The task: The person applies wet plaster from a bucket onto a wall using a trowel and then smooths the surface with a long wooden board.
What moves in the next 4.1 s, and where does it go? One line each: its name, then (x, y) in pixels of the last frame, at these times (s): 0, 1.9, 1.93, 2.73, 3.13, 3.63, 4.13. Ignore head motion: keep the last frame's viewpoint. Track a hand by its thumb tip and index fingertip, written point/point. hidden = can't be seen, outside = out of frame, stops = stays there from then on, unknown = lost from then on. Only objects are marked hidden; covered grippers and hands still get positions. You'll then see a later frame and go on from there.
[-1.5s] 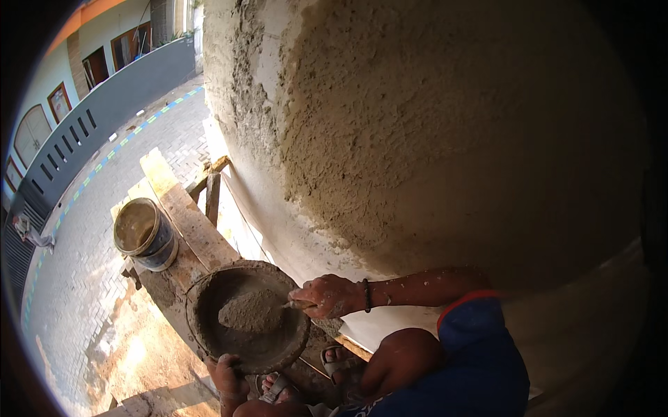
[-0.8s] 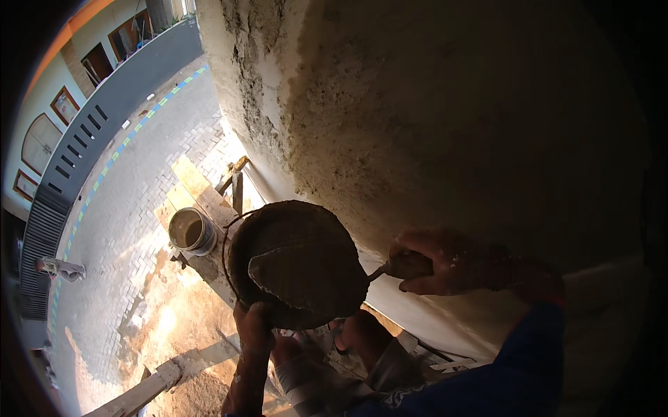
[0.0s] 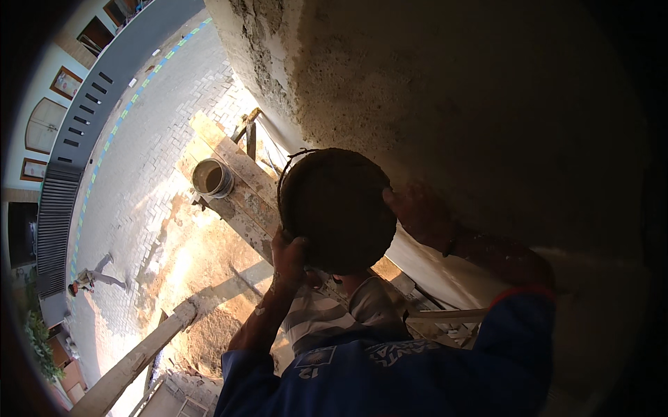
black plaster bucket: (337, 211) (252, 188) (251, 187) (264, 191) (278, 160) (280, 165) (300, 147)
plastering trowel: (357, 202) (247, 189) (239, 189) (282, 116) (290, 171) (445, 1) (342, 140)
left hand: (303, 240)/(302, 223) (220, 237)/(219, 219) (219, 237)/(218, 218) (227, 239)/(223, 216) (225, 215)/(223, 183) (226, 217)/(225, 177) (239, 201)/(233, 156)
right hand: (399, 212)/(392, 190) (358, 207)/(340, 164) (358, 207)/(336, 162) (378, 130)/(357, 94) (378, 195)/(358, 166) (555, 20)/outside (443, 138)/(415, 98)

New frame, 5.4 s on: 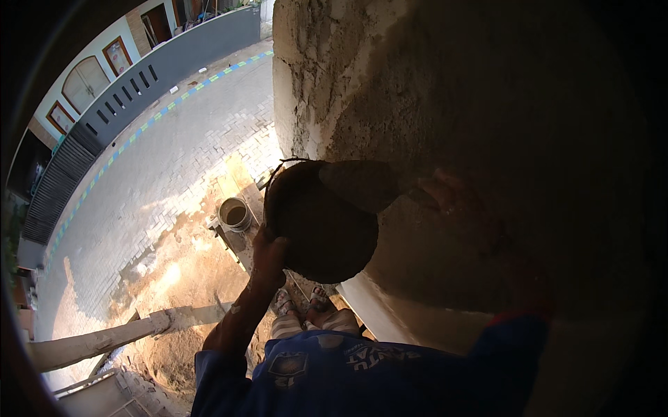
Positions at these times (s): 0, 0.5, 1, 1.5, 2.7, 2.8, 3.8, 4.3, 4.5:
black plaster bucket: (320, 222) (325, 219) (307, 225) (327, 229) (313, 217) (317, 220) (338, 217) (310, 212) (305, 222)
plastering trowel: (367, 185) (333, 221) (374, 116) (383, 170) (457, 0) outside (353, 223) (409, 16) hidden
left hand: (287, 240)/(285, 219) (288, 239)/(287, 214) (273, 247)/(268, 216) (289, 247)/(285, 226) (282, 239)/(277, 215) (282, 241)/(279, 217) (300, 234)/(296, 208) (271, 236)/(268, 207) (270, 245)/(267, 214)
right hand: (430, 199)/(424, 171) (381, 246)/(372, 226) (486, 148)/(460, 109) (457, 183)/(447, 157) (531, 52)/(519, 25) (541, 16)/(537, 1) (397, 250)/(383, 227) (557, 90)/(503, 29) unknown

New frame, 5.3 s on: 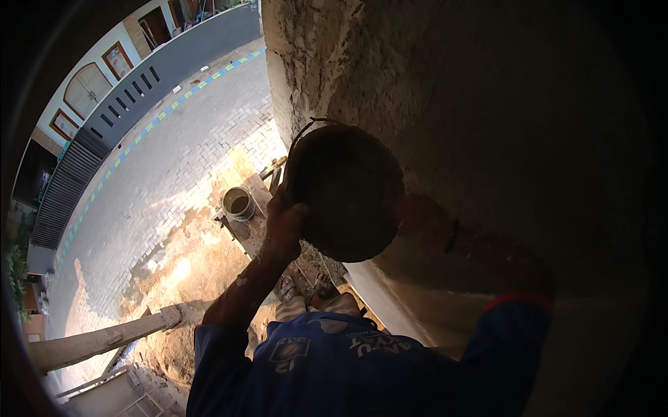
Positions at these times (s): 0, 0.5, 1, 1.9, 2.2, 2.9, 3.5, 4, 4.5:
black plaster bucket: (344, 193) (351, 196) (334, 207) (369, 220) (363, 217) (347, 226) (371, 222) (347, 230) (337, 243)
plastering trowel: (365, 206) (376, 170) hidden (373, 226) (412, 200) (539, 83) (377, 241) (403, 198) (510, 130)
left hand: (307, 206)/(305, 177) (311, 209)/(312, 185) (298, 220)/(299, 191) (330, 234)/(327, 207) (321, 235)/(322, 209) (310, 241)/(312, 211) (332, 231)/(335, 198) (313, 230)/(314, 204) (302, 263)/(297, 232)
right hand: (392, 221)/(386, 207) (445, 202)/(442, 168) unknown

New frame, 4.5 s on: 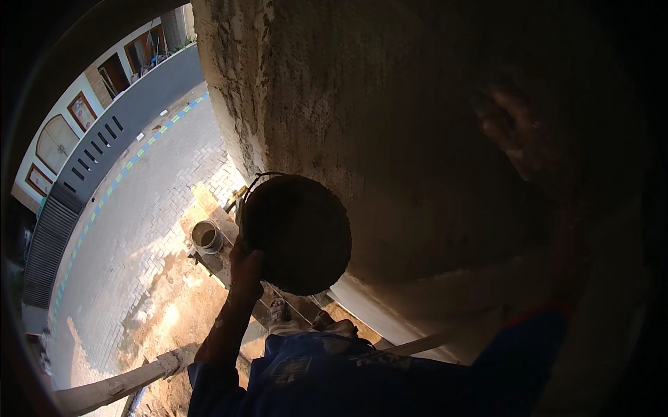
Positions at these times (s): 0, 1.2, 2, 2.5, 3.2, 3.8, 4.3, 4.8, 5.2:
black plaster bucket: (295, 235) (341, 240) (351, 237) (335, 227) (315, 235) (366, 236) (364, 237) (342, 233) (350, 245)
plastering trowel: (428, 94) (373, 260) (369, 254) (353, 208) hidden (382, 236) (380, 234) (418, 120) (567, 75)
left hand: (263, 254)/(259, 227) (310, 255)/(308, 231) (316, 251)/(317, 219) (297, 243)/(296, 216) (281, 251)/(277, 219) (327, 246)/(328, 212) (324, 249)/(326, 217) (303, 249)/(302, 215) (317, 259)/(311, 227)
right hand: (486, 129)/(479, 99) (447, 275)/(444, 241) (394, 266)/(388, 252) (412, 246)/(407, 212) unknown

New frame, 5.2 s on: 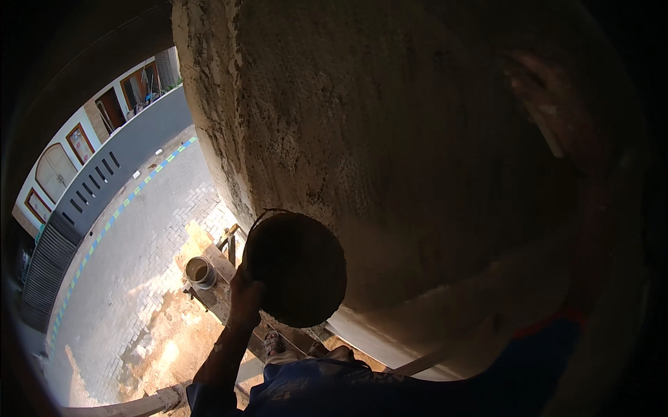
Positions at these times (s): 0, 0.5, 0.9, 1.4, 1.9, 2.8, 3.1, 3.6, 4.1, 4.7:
black plaster bucket: (294, 269) (327, 270) (327, 271) (295, 278) (318, 281) (319, 275) (297, 281) (318, 286) (368, 284) (332, 287)
plastering trowel: (459, 57) (343, 271) (329, 277) (378, 240) (355, 273) (339, 260) (339, 235) (468, 130) (378, 288) (357, 302)
left hand: (264, 284)/(258, 257) (296, 281)/(290, 250) (295, 280)/(292, 258) (269, 289)/(266, 269) (286, 293)/(286, 267) (287, 294)/(284, 269) (266, 295)/(259, 270) (289, 301)/(284, 276) (340, 290)/(340, 261) (304, 301)/(305, 282)
right hand: (514, 72)/(509, 63) (380, 277)/(374, 264) (366, 296)/(360, 278) (429, 265)/(427, 242) (387, 291)/(380, 274) (396, 287)/(386, 259) (449, 252)/(428, 209) (522, 185)/(516, 147) (401, 306)/(393, 291) (414, 327)/(411, 299)

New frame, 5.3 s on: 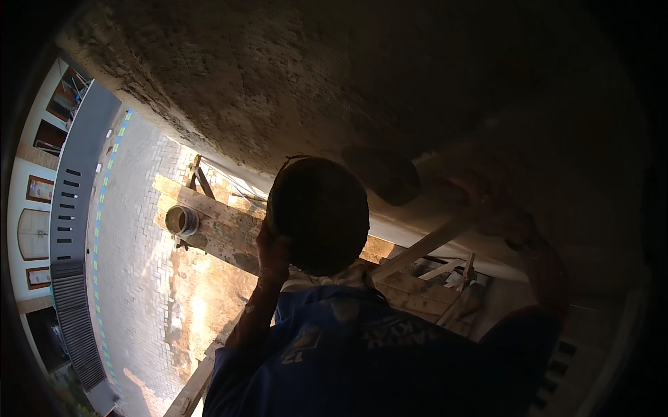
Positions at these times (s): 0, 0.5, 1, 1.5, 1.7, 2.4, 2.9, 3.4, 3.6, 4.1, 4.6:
black plaster bucket: (317, 216) (355, 217) (342, 214) (347, 226) (365, 224) (370, 208) (374, 211) (379, 220) (374, 216) (343, 217) (306, 220)
plastering trowel: (388, 174) (365, 234) (376, 232) (475, 175) (400, 200) (381, 216) (566, 153) (404, 215) (386, 223) (355, 233) (339, 260)
left hand: (290, 238)/(283, 211) (330, 231)/(324, 205) (316, 236)/(311, 212) (318, 240)/(316, 218) (337, 235)/(334, 208) (337, 223)/(331, 202) (340, 227)/(335, 201) (353, 232)/(344, 198) (348, 236)/(339, 203) (315, 243)/(301, 214) (287, 247)/(278, 231)
right hand: (456, 201)/(444, 174) (382, 248)/(376, 232) (436, 257)/(432, 238) (512, 222)/(517, 189) (434, 229)/(432, 218) (418, 246)/(412, 222) (596, 199)/(599, 173) (431, 224)/(429, 215) (407, 241)/(405, 231) (383, 242)/(379, 228) (401, 260)/(385, 243)

